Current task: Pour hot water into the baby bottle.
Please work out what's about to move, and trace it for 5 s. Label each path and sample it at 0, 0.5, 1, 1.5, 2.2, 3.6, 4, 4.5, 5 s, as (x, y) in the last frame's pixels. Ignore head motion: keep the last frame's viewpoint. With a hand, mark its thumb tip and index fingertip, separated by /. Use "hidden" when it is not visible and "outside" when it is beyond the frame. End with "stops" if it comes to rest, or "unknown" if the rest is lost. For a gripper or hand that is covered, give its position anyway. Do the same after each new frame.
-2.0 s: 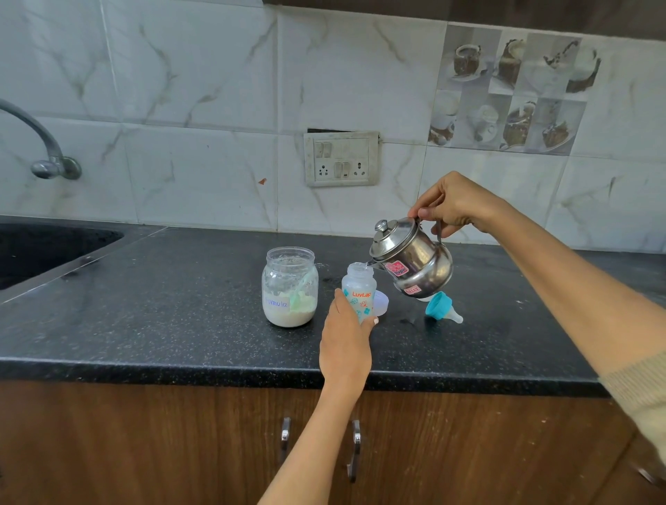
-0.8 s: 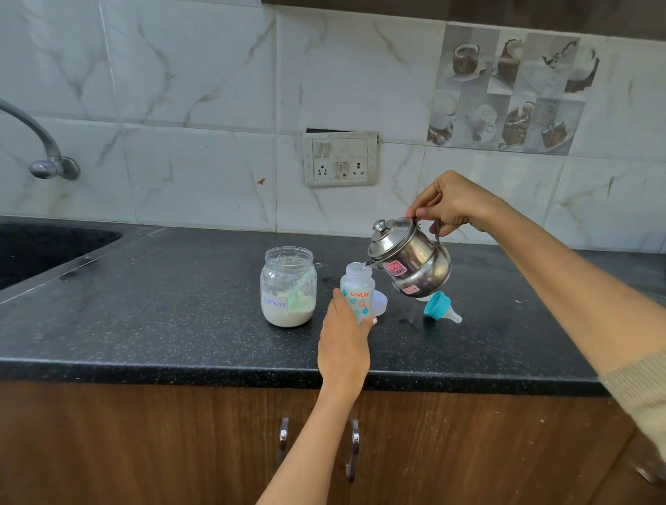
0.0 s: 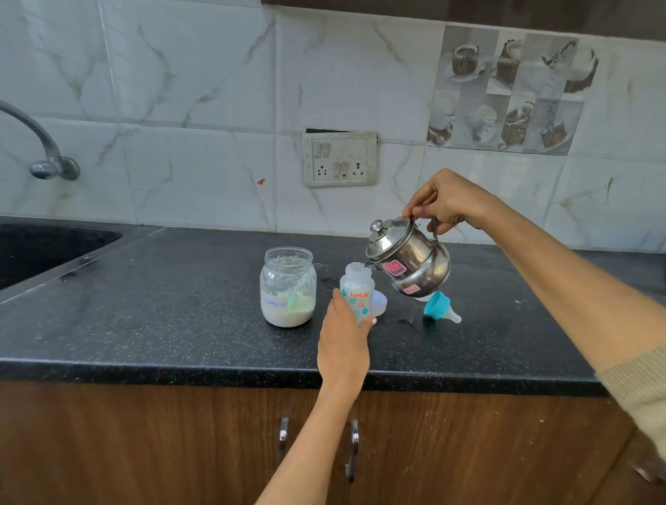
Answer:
small steel kettle: (409, 257) (409, 257) (408, 257) (407, 256) (408, 256) (408, 256) (408, 257) (401, 266) (394, 242)
right hand: (413, 214)/(403, 216) (412, 213)/(403, 215) (413, 212)/(403, 215) (412, 211)/(402, 214) (411, 211)/(401, 214) (411, 210)/(402, 213) (412, 211)/(402, 214) (425, 231)/(415, 230) (425, 223)/(416, 219)

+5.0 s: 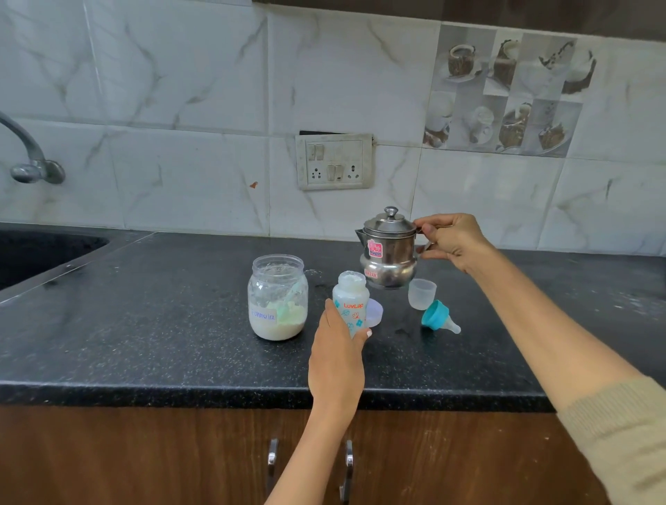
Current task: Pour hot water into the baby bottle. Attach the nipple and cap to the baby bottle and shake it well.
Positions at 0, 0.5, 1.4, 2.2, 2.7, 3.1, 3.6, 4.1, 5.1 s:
small steel kettle: (389, 251) (351, 243) (340, 257) (334, 271) stops
bottle nipple with teal ring: (438, 317) (438, 317) (438, 317) (438, 317) (434, 316) (427, 297) (352, 272) (348, 279) (352, 279)
right hand: (422, 229)/(413, 224) (383, 246)/(376, 241) (371, 256)/(364, 249) (432, 275)/(433, 264) (408, 300)/(438, 278) (407, 314)/(423, 281) (366, 295)/(335, 266) (363, 296)/(336, 279) (322, 276)/(325, 248)

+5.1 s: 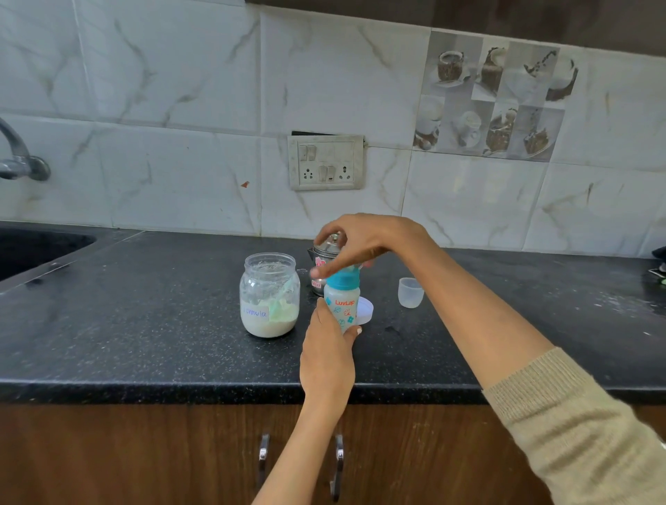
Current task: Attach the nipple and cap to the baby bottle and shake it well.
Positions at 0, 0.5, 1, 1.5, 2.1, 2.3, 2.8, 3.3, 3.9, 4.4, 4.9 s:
right hand: (314, 274)/(316, 246) (324, 273)/(329, 262) (355, 283)/(323, 278) (346, 297)/(316, 272) (355, 288)/(323, 279) (342, 290)/(321, 271) (347, 287)/(325, 276) (311, 273)/(366, 278) (328, 285)/(352, 270) (348, 287)/(332, 276) (338, 292)/(339, 276)

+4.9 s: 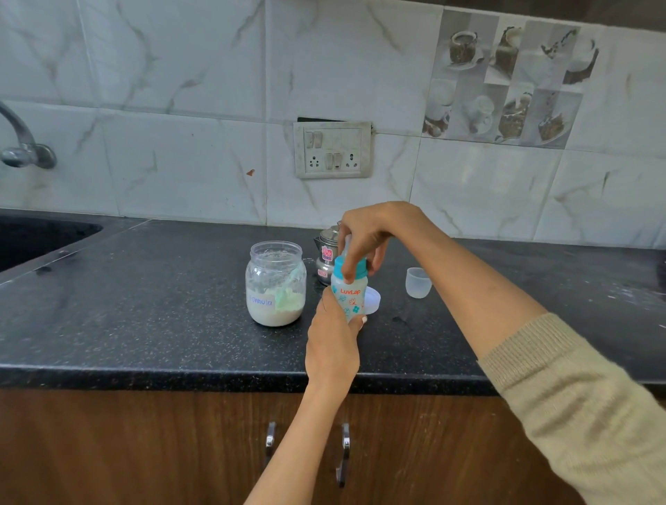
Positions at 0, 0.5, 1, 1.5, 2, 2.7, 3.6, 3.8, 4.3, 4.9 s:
printed baby bottle: (350, 295) (350, 295) (351, 292) (348, 295) (349, 297) (348, 296) (345, 297) (344, 296) (345, 287) (372, 254)
bottle nipple with teal ring: (350, 266) (353, 267) (353, 261) (351, 264) (349, 269) (348, 269) (347, 268) (347, 267) (344, 251) (396, 223)
clear plastic bottle cap: (418, 282) (418, 282) (418, 282) (408, 248) (353, 243) (351, 251) (355, 250) (354, 249) (346, 231) (418, 205)
left hand: (360, 313)/(337, 284) (359, 313)/(334, 285) (362, 312)/(337, 280) (361, 313)/(336, 283) (361, 313)/(337, 283) (360, 313)/(335, 283) (359, 341)/(338, 294) (357, 340)/(327, 290) (313, 324)/(308, 284) (310, 327)/(312, 290)
right hand: (345, 282)/(347, 265) (331, 277)/(354, 265) (401, 245)/(415, 223) (396, 270)/(404, 236) (371, 274)/(329, 246) (372, 272)/(332, 257) (322, 306)/(356, 238) (319, 303)/(365, 233) (321, 282)/(351, 207) (349, 258)/(400, 201)

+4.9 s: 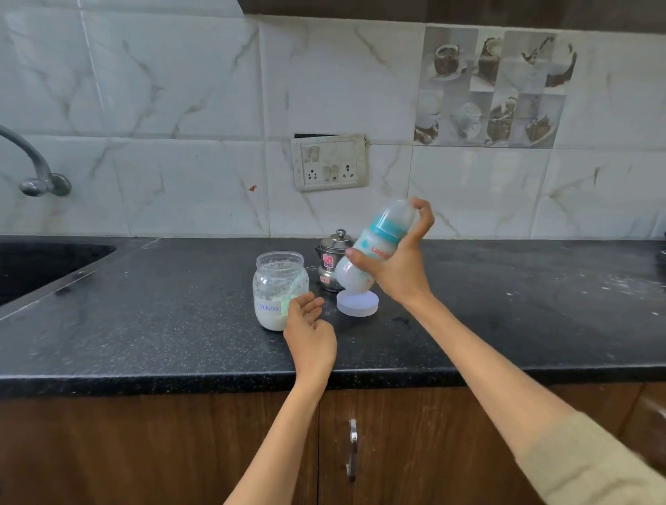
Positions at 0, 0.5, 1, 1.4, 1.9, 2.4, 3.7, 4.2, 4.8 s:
printed baby bottle: (367, 258) (353, 268) (351, 286) (354, 286) (361, 267) (360, 262) (348, 308) stops
bottle nipple with teal ring: (388, 228) (364, 235) (353, 251) (355, 250) (375, 233) (376, 228) (349, 277) stops
clear plastic bottle cap: (400, 212) (371, 216) (353, 234) (355, 232) (382, 214) (383, 209) (349, 258) stops
lavender round jar lid: (357, 302) (357, 302) (357, 302) (357, 302) (357, 302) (357, 302) (357, 302) (357, 302) (369, 292)
left hand: (315, 329)/(315, 295) (322, 329)/(321, 296) (323, 329)/(320, 296) (324, 329)/(321, 295) (324, 329)/(322, 295) (325, 328)/(322, 294) (365, 320)/(346, 296) (366, 322)/(342, 293) (364, 319)/(339, 290)
right hand: (347, 263)/(390, 208) (337, 270)/(367, 208) (334, 285)/(358, 220) (338, 284)/(359, 220) (346, 270)/(377, 213) (346, 266)/(379, 211) (332, 300)/(352, 242) (365, 285)/(376, 268) (354, 310)/(365, 282)

